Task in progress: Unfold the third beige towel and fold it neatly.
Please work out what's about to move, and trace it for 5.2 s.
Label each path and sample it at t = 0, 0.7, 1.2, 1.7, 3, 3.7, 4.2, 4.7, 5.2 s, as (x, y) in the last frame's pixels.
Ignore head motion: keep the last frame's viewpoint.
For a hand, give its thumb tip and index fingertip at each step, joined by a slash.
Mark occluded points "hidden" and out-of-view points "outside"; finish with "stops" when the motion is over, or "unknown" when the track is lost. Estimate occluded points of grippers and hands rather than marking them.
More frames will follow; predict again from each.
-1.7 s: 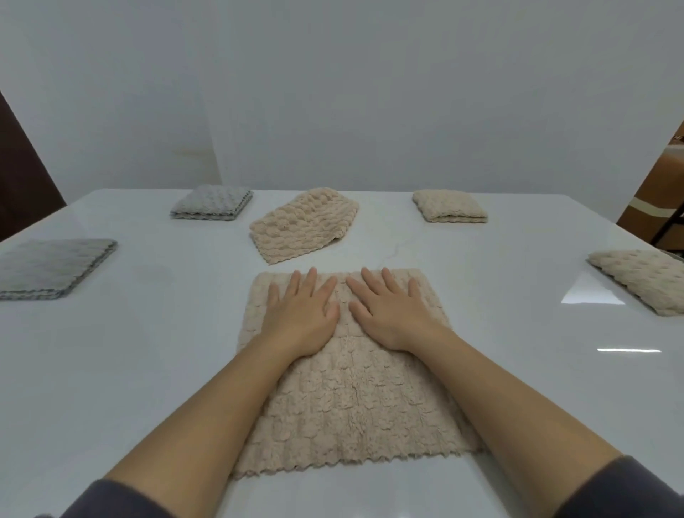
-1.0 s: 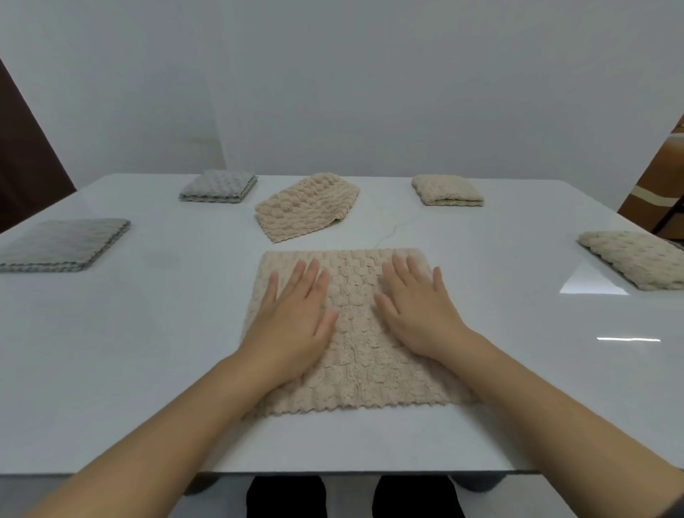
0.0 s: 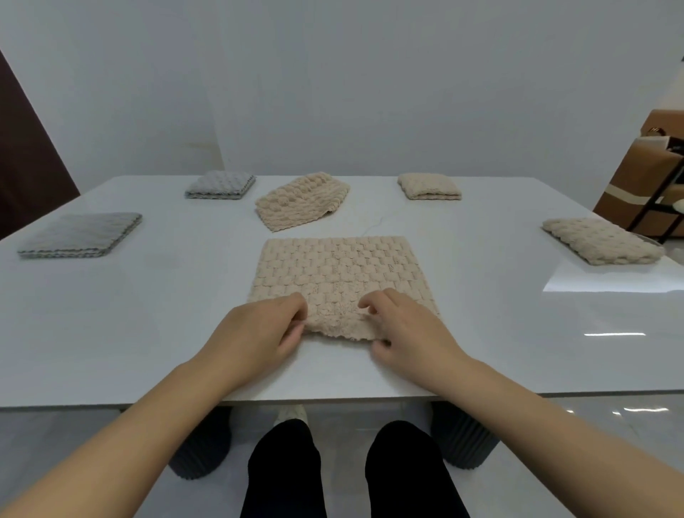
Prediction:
beige textured towel: (340, 290) (339, 276) (337, 267) (337, 272) (335, 257) (344, 248) (343, 279) (334, 271) (334, 271)
left hand: (302, 320)/(300, 321) (259, 259)/(257, 272) (270, 239)/(269, 240) (275, 252)/(276, 249) (264, 231)/(259, 230) (268, 223)/(266, 233) (271, 241)/(265, 257) (339, 265)/(333, 242) (292, 264)/(281, 244)
right hand: (372, 333)/(358, 301) (412, 260)/(412, 266) (398, 239)/(396, 243) (392, 256)/(395, 253) (403, 233)/(405, 239) (415, 216)/(422, 213) (409, 245)/(407, 248) (347, 264)/(352, 243) (371, 260)/(379, 241)

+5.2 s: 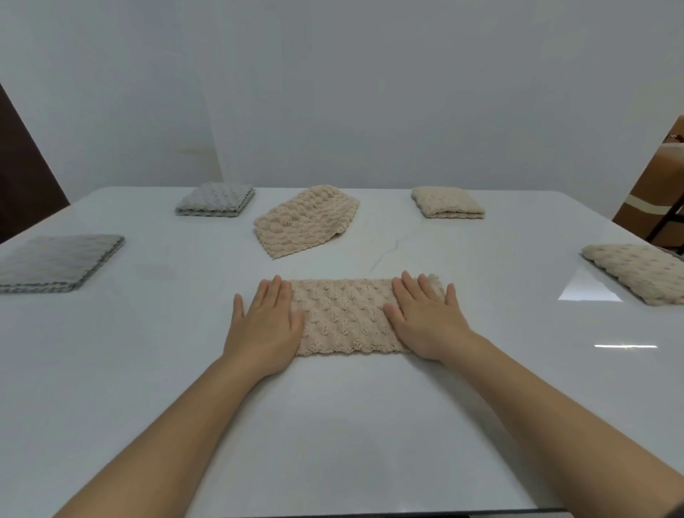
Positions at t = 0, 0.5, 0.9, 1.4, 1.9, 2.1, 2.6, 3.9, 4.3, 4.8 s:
beige textured towel: (344, 316) (344, 316) (344, 316) (344, 316) (344, 316) (344, 316) (344, 316) (344, 316) (342, 320) (323, 315)
left hand: (296, 304)/(282, 277) (297, 304)/(282, 276) (300, 299)/(283, 270) (369, 286)/(355, 259) (283, 289)/(274, 271) (277, 291)/(269, 274) (275, 295)/(262, 273) (261, 287)/(245, 281) (275, 305)/(259, 320) (259, 279)/(255, 281)
right hand: (390, 300)/(398, 274) (353, 297)/(362, 270) (394, 295)/(405, 270) (396, 296)/(405, 271) (396, 296)/(405, 270) (394, 293)/(403, 268) (323, 299)/(335, 270) (378, 283)/(383, 254) (340, 305)/(350, 275) (310, 302)/(323, 276)

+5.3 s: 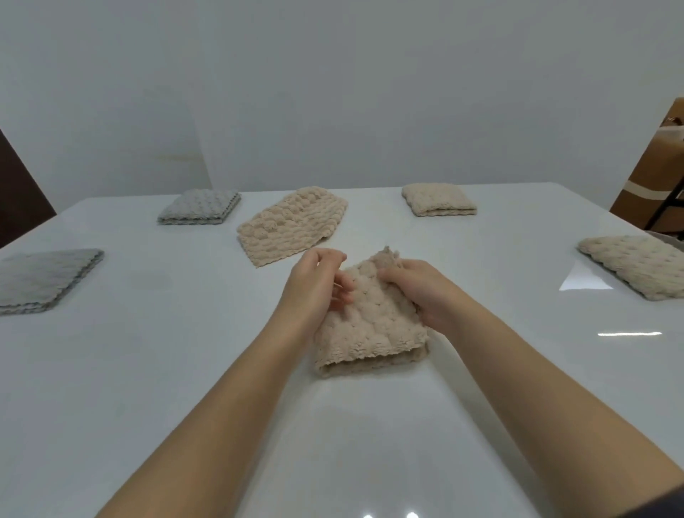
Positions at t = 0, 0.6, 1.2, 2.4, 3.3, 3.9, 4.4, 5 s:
beige textured towel: (370, 317) (363, 325) (364, 328) (339, 319) stops
left hand: (337, 254)/(347, 258) (348, 306)/(340, 275) (324, 324)/(318, 321) (308, 311)/(287, 323) (336, 290)/(318, 260) (336, 290)/(321, 263) (336, 291)/(321, 264) (323, 279)/(309, 249)
right hand: (379, 273)/(368, 279) (374, 277)/(385, 250) (361, 295)/(368, 261) (327, 290)/(332, 270) (403, 290)/(391, 281) (349, 326)/(350, 328) (366, 325)/(368, 333) (381, 270)/(371, 264)

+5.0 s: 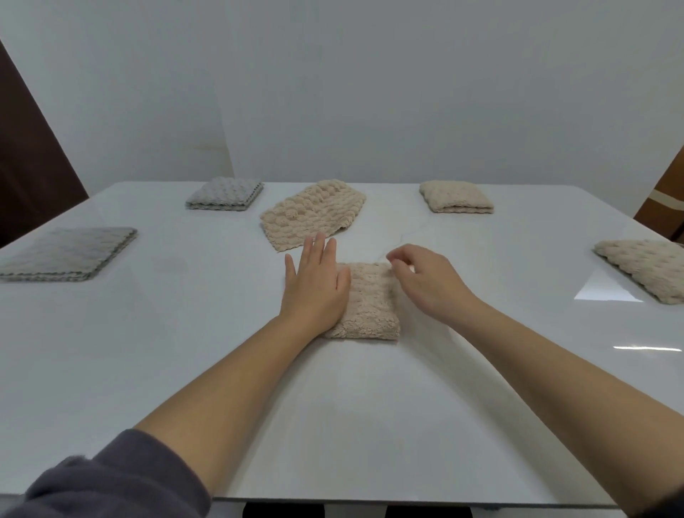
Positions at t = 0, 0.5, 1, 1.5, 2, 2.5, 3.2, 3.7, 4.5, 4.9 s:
beige textured towel: (355, 301) (345, 304) (349, 312) (338, 320) (340, 321) (340, 321) (340, 321) (340, 319) (342, 324) (343, 311)
left hand: (343, 264)/(330, 236) (338, 289)/(325, 260) (310, 326)/(301, 256) (281, 268)/(274, 238) (329, 299)/(318, 267) (328, 301)/(316, 268) (329, 309)/(331, 275) (322, 277)/(317, 257) (335, 286)/(327, 271) (375, 352)/(369, 341)
right hand: (398, 258)/(388, 252) (349, 282)/(354, 256) (394, 263)/(386, 261) (387, 281)/(384, 294) (350, 301)/(361, 272) (349, 303)/(360, 272) (351, 306)/(354, 276) (372, 277)/(370, 262) (367, 290)/(378, 287) (379, 280)/(376, 277)

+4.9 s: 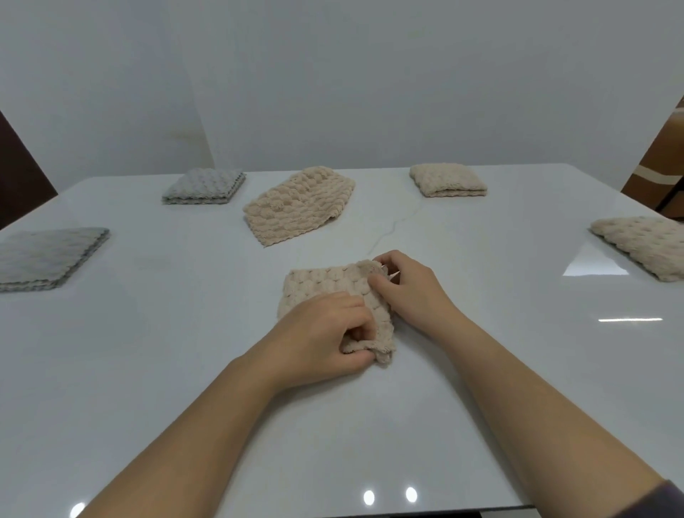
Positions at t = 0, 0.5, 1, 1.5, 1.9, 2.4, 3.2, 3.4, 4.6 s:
beige textured towel: (337, 308) (338, 312) (336, 314) (333, 318) (328, 322) (328, 322) (320, 320) (320, 317) (180, 366)
left hand: (373, 351)/(367, 340) (380, 361)/(369, 342) (382, 372)/(370, 355) (344, 369)/(367, 361) (307, 285)/(310, 252) (314, 303)/(309, 272) (292, 300)/(295, 271) (290, 299)/(290, 269) (150, 353)/(162, 309)
right hand: (373, 272)/(370, 269) (374, 277)/(370, 269) (371, 278)/(367, 266) (369, 272)/(365, 262) (338, 297)/(345, 265) (338, 308)/(352, 274) (312, 322)/(320, 286) (316, 315)/(323, 281) (163, 359)/(192, 309)

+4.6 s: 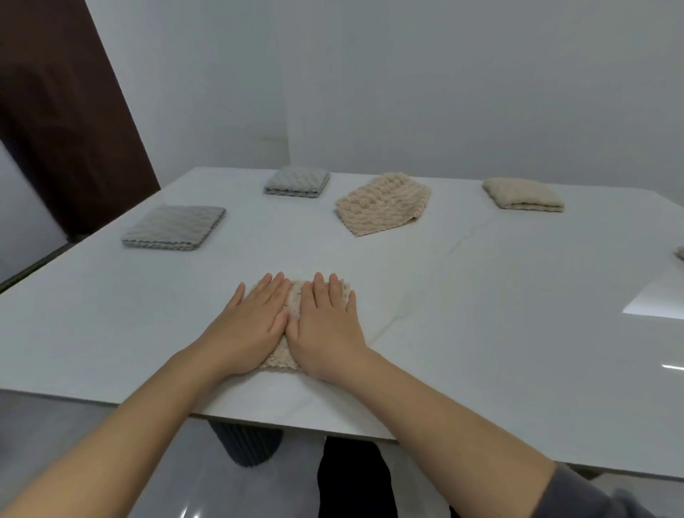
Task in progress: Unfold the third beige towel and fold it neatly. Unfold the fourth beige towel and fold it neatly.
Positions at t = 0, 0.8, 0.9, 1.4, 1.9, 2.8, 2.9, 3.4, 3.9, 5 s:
beige textured towel: (291, 325) (221, 338) (221, 338) (195, 329) stops
beige textured towel: (383, 203) (383, 203) (383, 203) (383, 203) (387, 200) (443, 249) (446, 262) (438, 285) stops
left hand: (283, 306)/(288, 274) (204, 320)/(227, 287) (212, 318)/(226, 287) (342, 267)/(347, 245) (368, 221)/(366, 223) (380, 250)/(385, 250) (397, 273)/(390, 270) (420, 252)/(420, 237) (418, 241)/(406, 222) (407, 271)/(395, 250)
right hand: (293, 312)/(310, 277) (213, 327)/(242, 289) (213, 328)/(239, 290) (382, 273)/(387, 247) (420, 236)/(420, 225) (509, 254)/(513, 263) (503, 269)/(523, 275) (472, 250)/(468, 255) (448, 240)/(447, 228) (479, 276)/(484, 254)

